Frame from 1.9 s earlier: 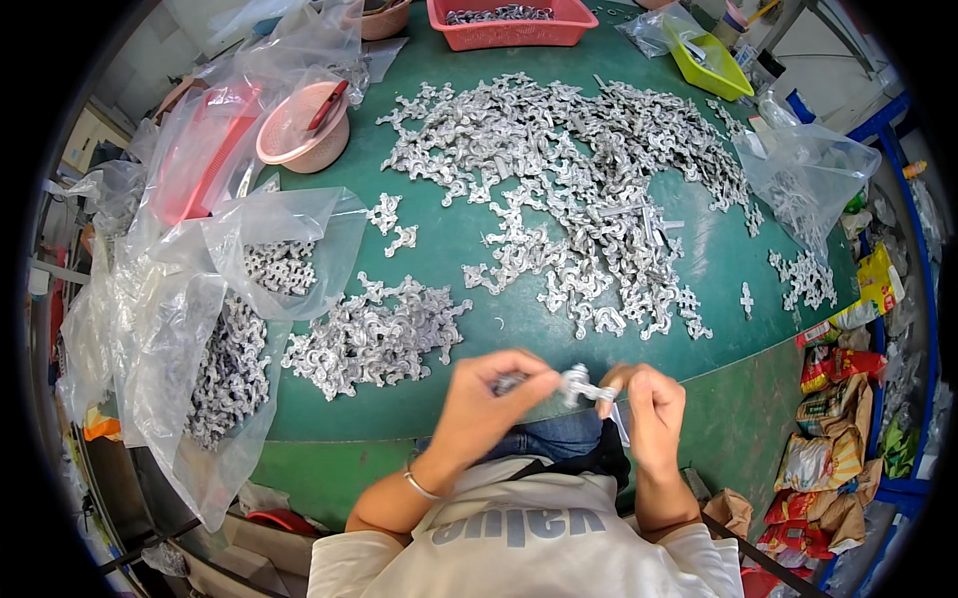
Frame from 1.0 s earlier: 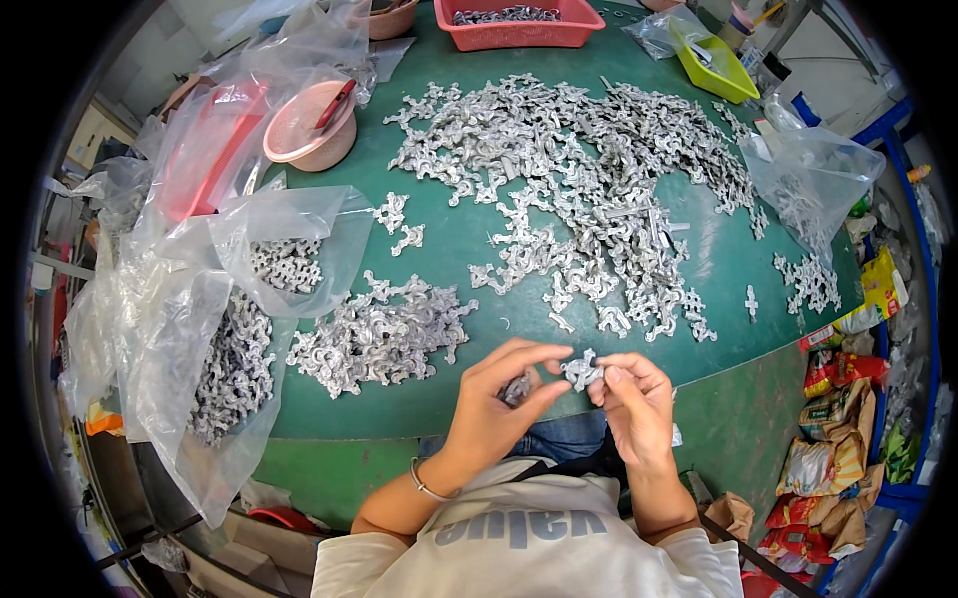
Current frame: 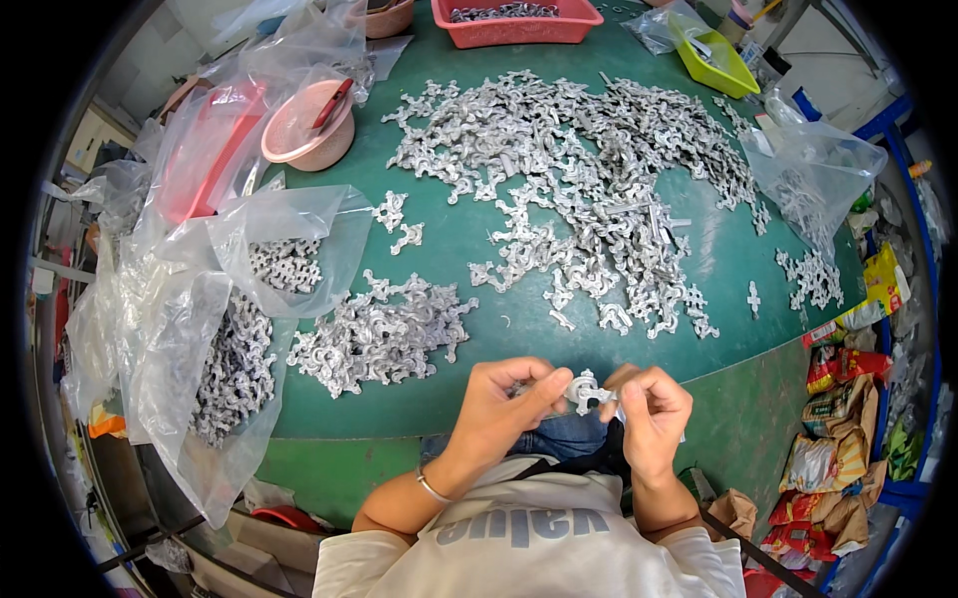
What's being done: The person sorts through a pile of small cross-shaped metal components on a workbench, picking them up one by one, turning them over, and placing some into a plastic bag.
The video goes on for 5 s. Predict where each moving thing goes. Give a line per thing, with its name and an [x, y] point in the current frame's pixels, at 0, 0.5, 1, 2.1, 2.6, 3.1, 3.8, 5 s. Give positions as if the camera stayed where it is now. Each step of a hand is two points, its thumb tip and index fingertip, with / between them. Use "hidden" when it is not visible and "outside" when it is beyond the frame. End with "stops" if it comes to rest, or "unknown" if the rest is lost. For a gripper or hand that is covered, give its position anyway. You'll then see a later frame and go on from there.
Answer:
handful of metal parts: [519, 389] [360, 341] [384, 373] [464, 392] [482, 393] [473, 377] [471, 396] [369, 360]
cross-shaped metal part: hidden hidden [565, 334] [486, 274] [486, 270] [533, 347] [550, 377] hidden
left hand: [558, 373]/[556, 396] [380, 316]/[373, 322] [407, 343]/[401, 338] [493, 379]/[489, 365] [505, 379]/[501, 366] [515, 367]/[508, 333] [523, 389]/[524, 373] [397, 334]/[389, 322]
right hand: [622, 379]/[616, 396] [580, 332]/[592, 317] [578, 332]/[578, 333] [554, 279]/[546, 255] [506, 285]/[503, 264] [554, 350]/[554, 334] [571, 382]/[576, 361] [627, 289]/[618, 295]

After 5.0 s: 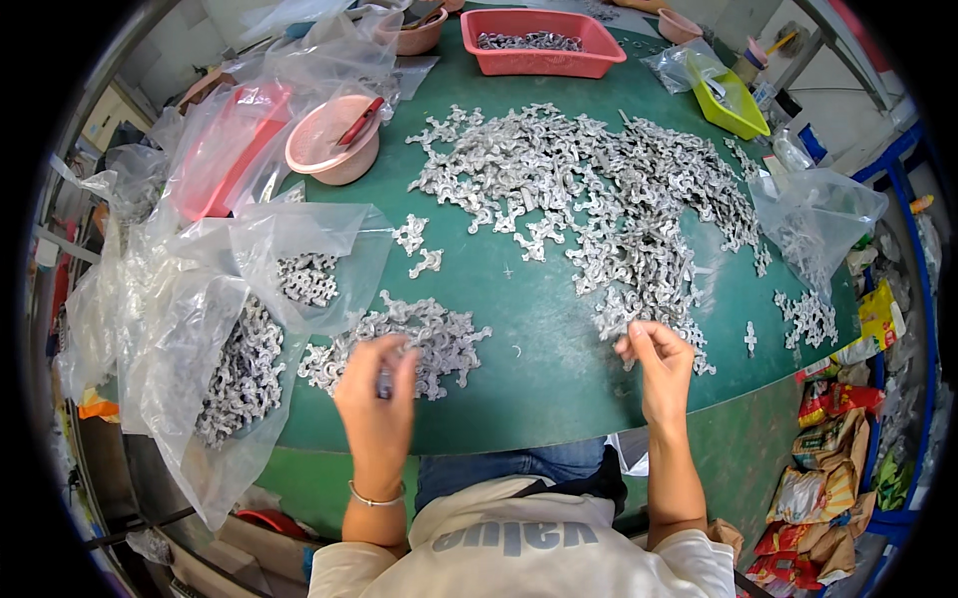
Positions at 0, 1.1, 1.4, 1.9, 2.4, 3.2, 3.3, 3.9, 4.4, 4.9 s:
handful of metal parts: [385, 381] [502, 411] [349, 373] [352, 376] [372, 384] [492, 404] [490, 406] [422, 394] [375, 392] [503, 418]
cross-shaped metal part: [626, 348] [568, 402] hidden hidden hidden hidden hidden hidden hidden hidden
cross-shaped metal part: hidden hidden hidden hidden [583, 310] [552, 379] [552, 381] hidden hidden hidden
cross-shaped metal part: hidden hidden hidden hidden hidden hidden hidden hidden [599, 328] [560, 388]
left hand: [414, 358]/[408, 346] [550, 411]/[553, 386] [376, 357]/[371, 338] [371, 354]/[368, 346] [394, 360]/[386, 347] [537, 396]/[535, 368] [537, 396]/[535, 370] [449, 372]/[451, 360] [387, 365]/[394, 352] [546, 409]/[541, 382]
right hand: [634, 327]/[625, 332] [589, 420]/[598, 396] [623, 313]/[626, 291] [610, 292]/[606, 279] [603, 331]/[604, 320] [591, 371]/[585, 367] [590, 375]/[583, 366] [582, 370]/[583, 350] [600, 341]/[603, 311] [574, 382]/[573, 361]

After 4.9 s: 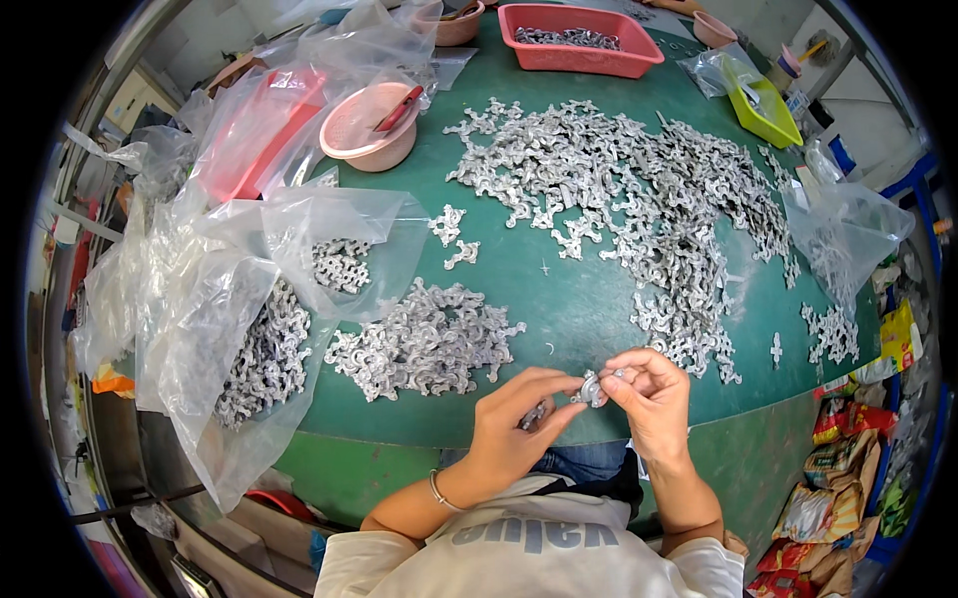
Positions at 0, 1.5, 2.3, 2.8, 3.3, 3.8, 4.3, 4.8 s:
handful of metal parts: [533, 416] [394, 362] [489, 407] [520, 406] [518, 399] [422, 371] [391, 372] [397, 387]
cross-shaped metal part: hidden [662, 339] [601, 354] [592, 385] [589, 390] hidden hidden hidden
cross-shaped metal part: [463, 254] [463, 254] [463, 254] [463, 254] [463, 254] [463, 254] [463, 254] [458, 208]
left hand: [576, 409]/[573, 381] [422, 345]/[414, 336] [531, 397]/[525, 366] [564, 394]/[565, 380] [562, 387]/[560, 396] [456, 349]/[449, 352] [410, 348]/[400, 345] [419, 369]/[410, 354]
right hand: [605, 384]/[606, 362] [658, 335]/[663, 316] [620, 354]/[616, 337] [613, 385]/[608, 372] [626, 381]/[610, 398] [666, 340]/[664, 338] [541, 287]/[539, 264] [480, 210]/[472, 198]

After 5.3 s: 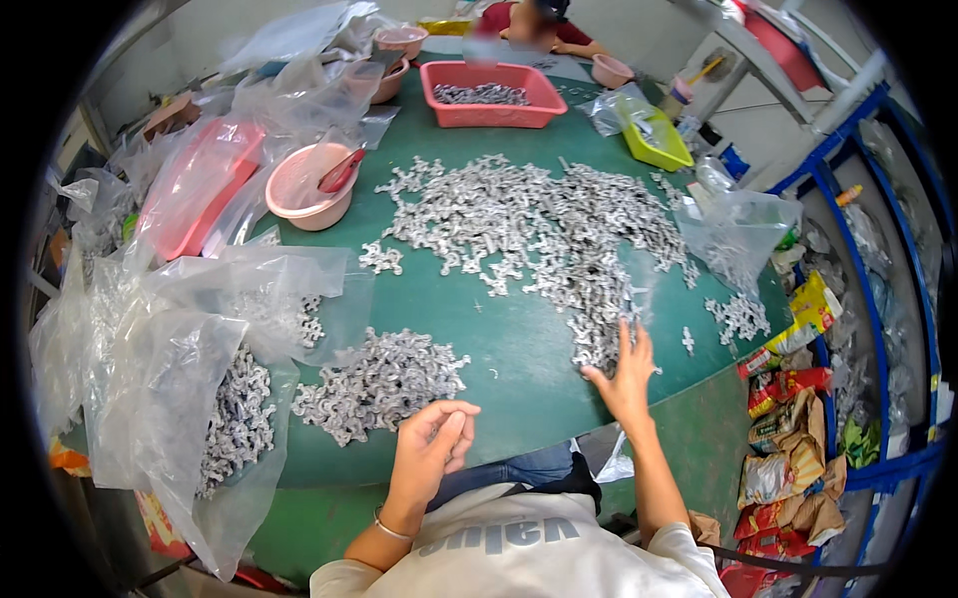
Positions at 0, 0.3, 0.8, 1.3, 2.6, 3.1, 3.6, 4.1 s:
handful of metal parts: [442, 444] [482, 452] [543, 420] [543, 406] [591, 349] [598, 366] [610, 382] [613, 385]
cross-shaped metal part: hidden hidden hidden hidden [644, 333] [651, 345] [662, 354] [664, 359]
left hand: [463, 421]/[472, 411] [504, 419]/[510, 402] [560, 393]/[562, 378] [556, 380]/[556, 370] [624, 350]/[627, 331] [633, 369]/[636, 345] [647, 386]/[651, 359] [650, 389]/[652, 362]
right hand: [585, 364]/[623, 319] [584, 331]/[621, 293] [639, 281]/[640, 269] [607, 304]/[610, 292] [655, 341]/[650, 313] [666, 345]/[653, 328] [678, 347]/[657, 331] [680, 354]/[659, 340]

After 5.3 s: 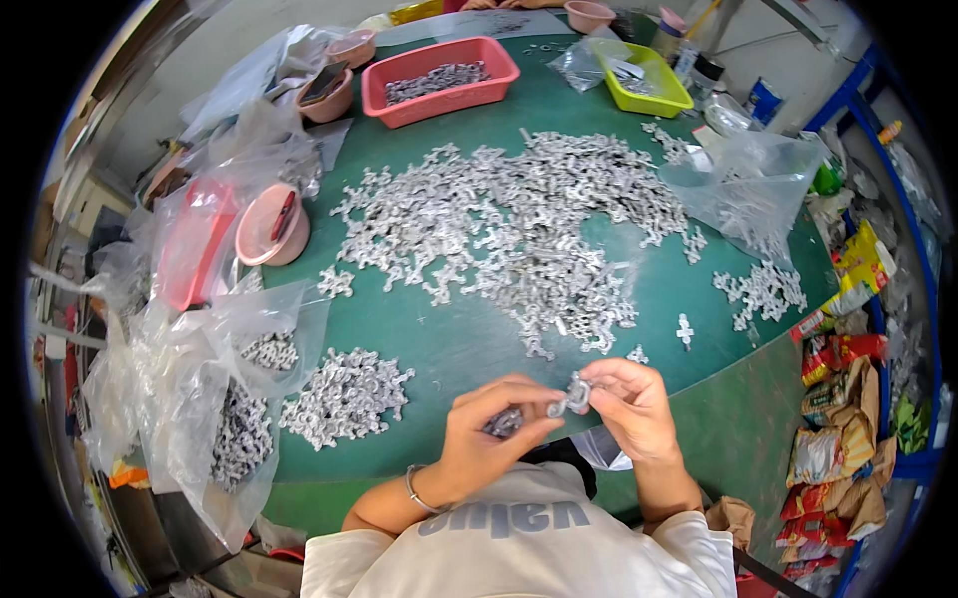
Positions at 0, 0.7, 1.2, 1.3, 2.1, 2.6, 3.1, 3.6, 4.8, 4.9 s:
handful of metal parts: [503, 423] [500, 397] [501, 395] [499, 395] [500, 398] [498, 393] hidden hidden hidden hidden
cross-shaped metal part: [575, 395] [726, 316] hidden hidden hidden hidden hidden hidden hidden hidden
small flat metal cross: [684, 330] [684, 330] [681, 327] [681, 323] [654, 317] [615, 306] [501, 364] [455, 340] hidden hidden
left hand: [553, 421]/[553, 392] [533, 390]/[534, 355] [534, 391]/[537, 361] [534, 392]/[537, 362] [531, 396]/[536, 373] [529, 391]/[533, 369] [498, 374]/[502, 369] [457, 353]/[462, 352] [494, 384]/[503, 374] [492, 387]/[502, 377]
right hand: [591, 395]/[577, 370] [722, 324]/[733, 317] [685, 344]/[691, 341] [686, 341]/[690, 339] [663, 336]/[668, 334] [628, 323]/[634, 316] [533, 359]/[531, 348] [533, 348]/[527, 324] [673, 308]/[685, 293] [660, 306]/[674, 290]

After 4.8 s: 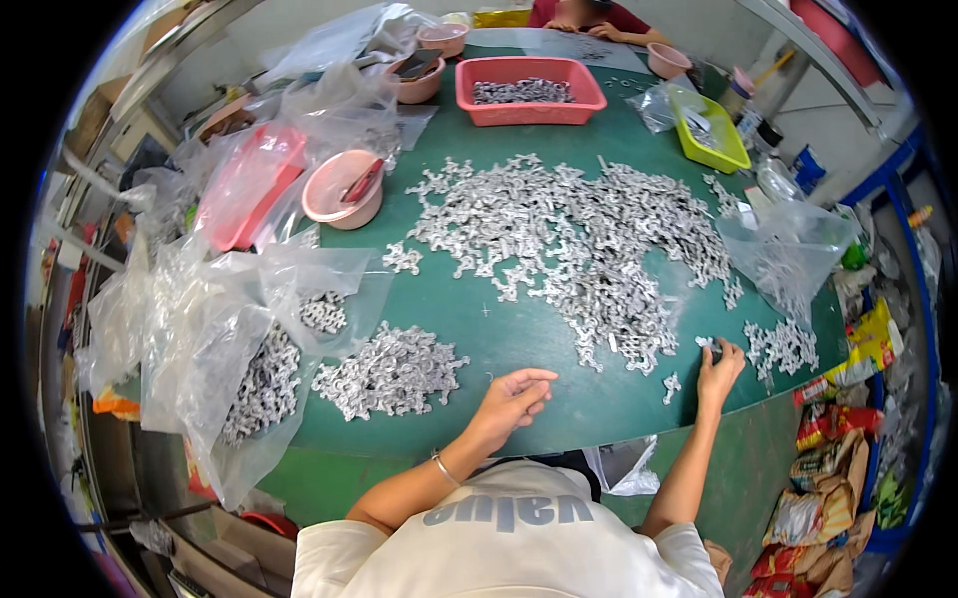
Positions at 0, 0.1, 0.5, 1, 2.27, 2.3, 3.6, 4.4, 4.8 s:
cross-shaped metal part: hidden hidden hidden hidden hidden hidden [604, 340] [580, 372] [581, 374]
left hand: [550, 386]/[557, 379] [547, 388]/[556, 381] [543, 391]/[552, 384] [530, 378]/[535, 369] [558, 398]/[568, 383] [559, 398]/[568, 384] [560, 380]/[566, 358] [559, 383]/[563, 366] [560, 386]/[563, 370]
right hand: [708, 351]/[720, 340] [699, 347]/[713, 335] [599, 329]/[636, 294] [564, 377]/[569, 351] [611, 336]/[618, 334] [612, 336]/[619, 333] [621, 343]/[619, 335] [608, 375]/[610, 362] [608, 385]/[608, 370]

